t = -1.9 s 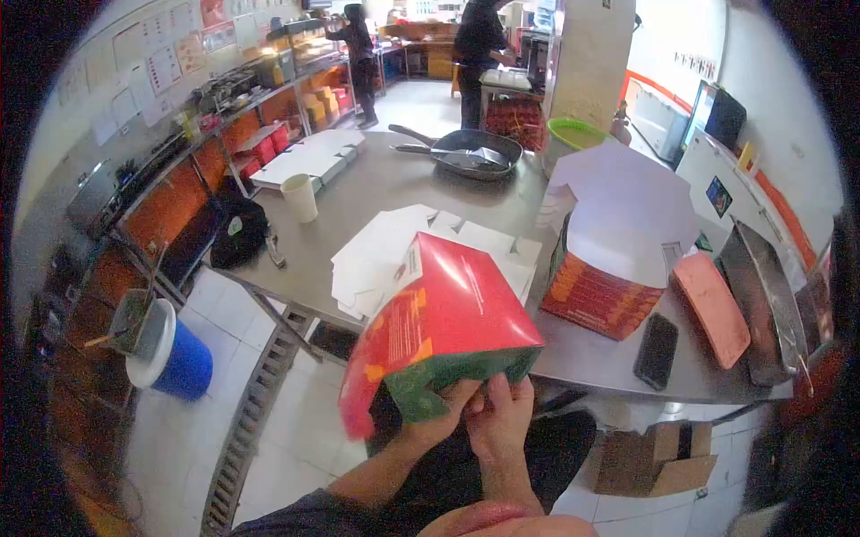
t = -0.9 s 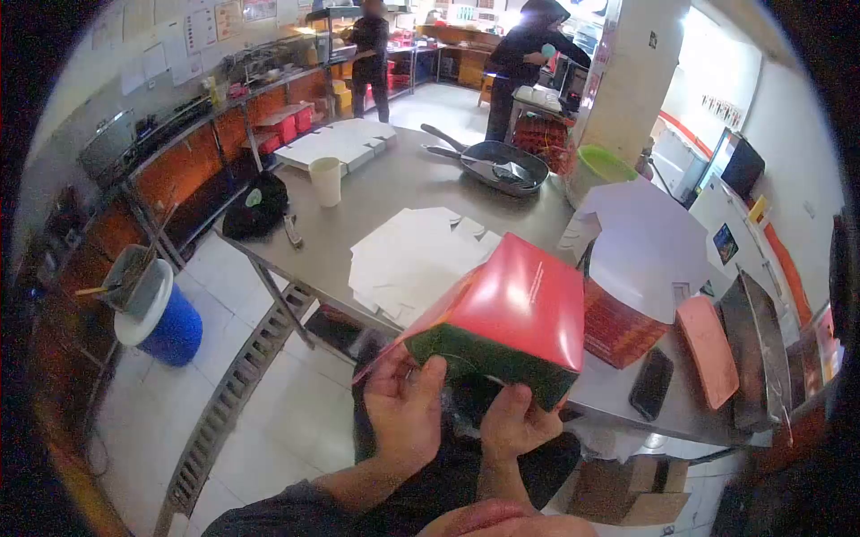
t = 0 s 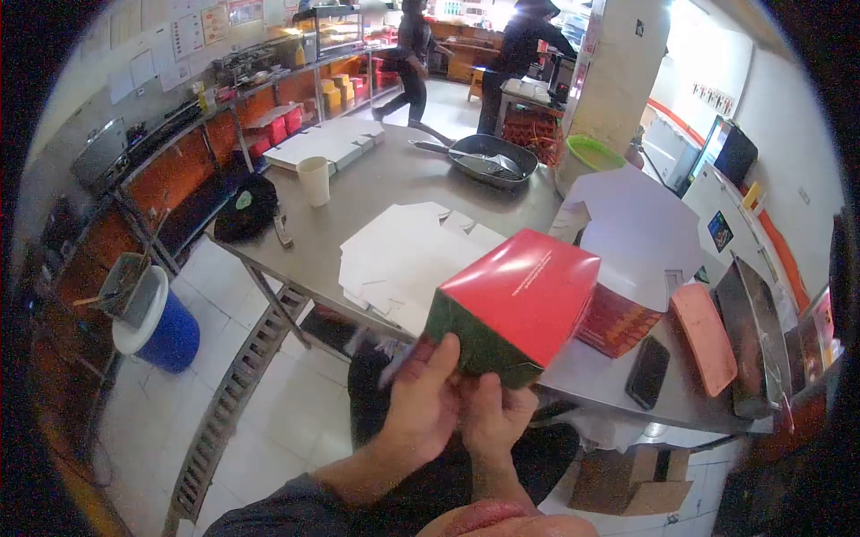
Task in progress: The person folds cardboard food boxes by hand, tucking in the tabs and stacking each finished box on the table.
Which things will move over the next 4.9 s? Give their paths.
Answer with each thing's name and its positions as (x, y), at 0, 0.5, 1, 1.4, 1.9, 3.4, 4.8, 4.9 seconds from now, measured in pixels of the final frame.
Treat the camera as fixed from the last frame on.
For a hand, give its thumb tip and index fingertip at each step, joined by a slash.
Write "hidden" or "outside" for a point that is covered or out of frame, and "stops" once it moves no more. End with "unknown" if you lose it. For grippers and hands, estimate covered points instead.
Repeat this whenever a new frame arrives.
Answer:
red and green cardboard food box: (511, 309) (588, 332) (640, 206) (614, 236) (621, 245) (598, 262) (638, 242) (638, 242)
red and green cardboard food box: (406, 262) (406, 262) (406, 262) (406, 262) (406, 262) (406, 262) (472, 274) (466, 276)
stack of nested red food boxes: (625, 306) (625, 306) (627, 325) (634, 348) (612, 343) (577, 327) (630, 304) (630, 304)
left hand: (448, 341)/(458, 331) (592, 432)/(600, 414) (578, 277)/(581, 272) (565, 301)/(571, 297) (568, 311)/(571, 303) (544, 253)/(546, 224) (442, 296)/(441, 295) (453, 285)/(452, 287)
right hand: (486, 381)/(488, 362) (654, 325)/(672, 300) (658, 256)/(663, 258) (635, 270)/(647, 245) (607, 292)/(621, 275) (649, 246)/(651, 256) (482, 352)/(481, 319) (477, 340)/(470, 311)

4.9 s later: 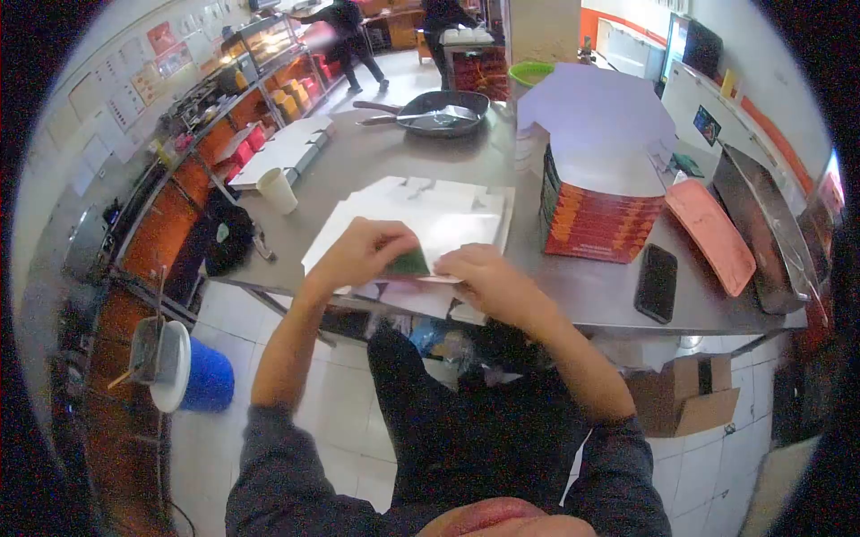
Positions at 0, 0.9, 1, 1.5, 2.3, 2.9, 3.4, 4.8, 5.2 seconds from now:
red and green cardboard food box: (410, 235) (320, 255) (315, 252) (377, 173) (365, 261) (397, 268) (418, 270) (288, 243) (348, 230)
left hand: (412, 247)/(414, 248) (403, 298)/(403, 284) (406, 299)/(408, 287) (443, 365)/(435, 318) (340, 340)/(307, 316) (411, 327)/(399, 305) (440, 336)/(426, 316) (287, 330)/(263, 322) (330, 314)/(317, 298)
right hand: (455, 293)/(439, 267) (431, 304)/(430, 291) (428, 306)/(428, 291) (387, 343)/(394, 279) (441, 317)/(450, 294) (442, 331)/(446, 324) (459, 334)/(463, 320) (426, 314)/(447, 287) (436, 331)/(433, 289)

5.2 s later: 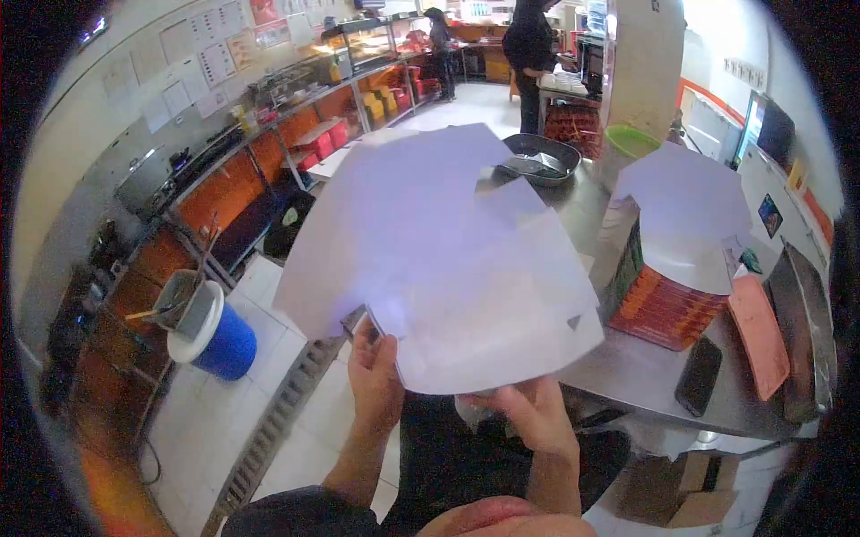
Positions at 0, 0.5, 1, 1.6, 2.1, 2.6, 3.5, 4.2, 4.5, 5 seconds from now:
red and green cardboard food box: (443, 262) (447, 335) (421, 341) (454, 324) (467, 340) (515, 341) (474, 370) (764, 336) (786, 227) (676, 199)
stack of nested red food boxes: (665, 298) (665, 298) (665, 298) (665, 298) (665, 298) (665, 298) (665, 298) (665, 298) (674, 302) (662, 320)
left hand: (390, 335)/(379, 315) (425, 389)/(403, 336) (441, 372)/(429, 339) (448, 370)/(425, 332) (485, 389)/(463, 361) (436, 379)/(468, 365) (522, 353)/(522, 336) (612, 346)/(627, 331) (620, 270)/(648, 257) (627, 277)/(637, 265)
right hand: (501, 383)/(505, 340) (482, 388)/(492, 356) (519, 386)/(536, 344) (513, 394)/(523, 384) (512, 392)/(514, 379) (553, 385)/(562, 359) (550, 423)/(621, 398) (767, 372)/(768, 354) (765, 270)/(761, 265) (700, 251)/(715, 248)

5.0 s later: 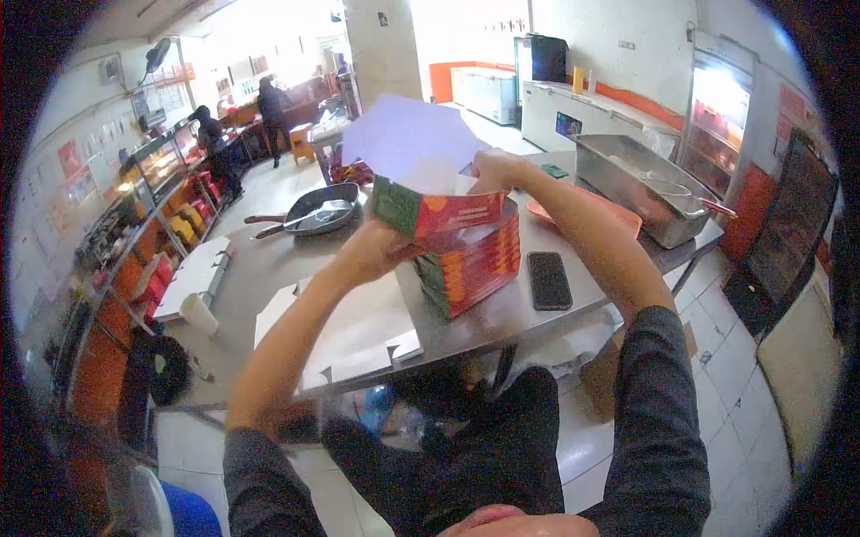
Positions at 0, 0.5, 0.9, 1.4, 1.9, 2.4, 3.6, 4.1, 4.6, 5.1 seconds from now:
red and green cardboard food box: (427, 175) (427, 190) (428, 197) (429, 202) (438, 204) (444, 208) (434, 194) stops
red and green cardboard food box: (356, 329) (356, 329) (356, 329) (356, 329) (356, 329) (356, 329) (325, 308) (324, 308) (293, 267) (163, 161)
stack of nested red food boxes: (468, 266) (463, 271) (452, 283) (447, 284) (454, 293) (460, 266) (436, 242) stops
left hand: (415, 255)/(419, 242) (416, 269)/(418, 258) (423, 275)/(429, 265) (389, 245)/(369, 221) (397, 248)/(395, 244) (390, 219)/(387, 219) (325, 342)/(334, 342) (318, 335)/(323, 345) (233, 318)/(237, 322) (152, 256)/(145, 245)
right hand: (472, 198)/(487, 186) (466, 187)/(475, 164) (454, 252)/(464, 235) (427, 244)/(450, 231) (417, 257)/(428, 250) (505, 184)/(506, 174) (424, 341)/(424, 332) (402, 357)/(393, 312) (402, 343)/(400, 290) (355, 266)/(360, 219)

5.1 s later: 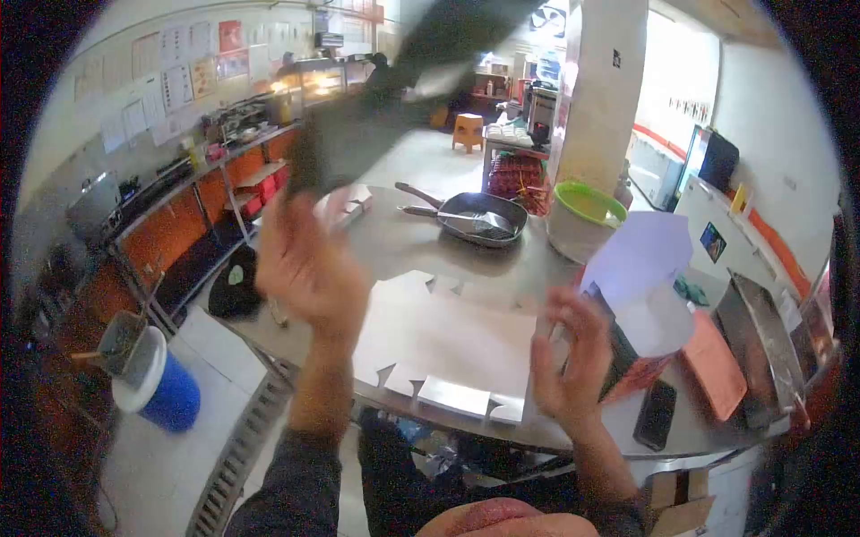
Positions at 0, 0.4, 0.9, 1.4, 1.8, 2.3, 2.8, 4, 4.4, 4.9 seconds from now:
red and green cardboard food box: (396, 87) (433, 101) (527, 198) (549, 228) (545, 221) (530, 219) (447, 144) (543, 151) (549, 151) (504, 145)
left hand: (306, 201)/(301, 180) (395, 131)/(395, 130) (486, 184)/(486, 169) (523, 222)/(513, 226) (513, 222)/(512, 202) (511, 206)/(523, 192) (504, 217)/(507, 193) (499, 165)/(479, 142) (477, 193)/(478, 166) (406, 163)/(404, 135)
right hand: (540, 336)/(574, 293) (539, 162)/(591, 128) (613, 170)/(618, 157) (576, 206)/(584, 196) (571, 202)/(590, 195) (557, 217)/(565, 201) (538, 222)/(547, 205) (658, 202)/(592, 154) (527, 179)/(538, 162) (475, 183)/(506, 151)

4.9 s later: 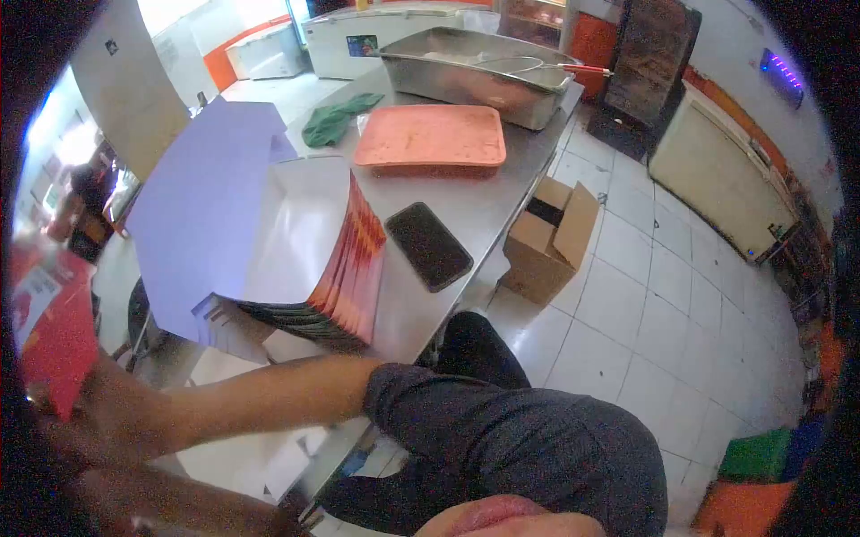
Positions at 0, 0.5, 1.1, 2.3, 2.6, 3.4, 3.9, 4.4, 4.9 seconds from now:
red and green cardboard food box: (56, 322) (145, 213) hidden hidden hidden (47, 364) (42, 328) (50, 289) (47, 315)
right hand: (74, 412)/(49, 364) (74, 332)/(71, 230) (55, 258)/(63, 160) (52, 351)/(36, 319) (49, 301)/(57, 348) (54, 328)/(58, 320) (58, 294)/(53, 274) (64, 257)/(65, 251) (60, 292)/(57, 298)

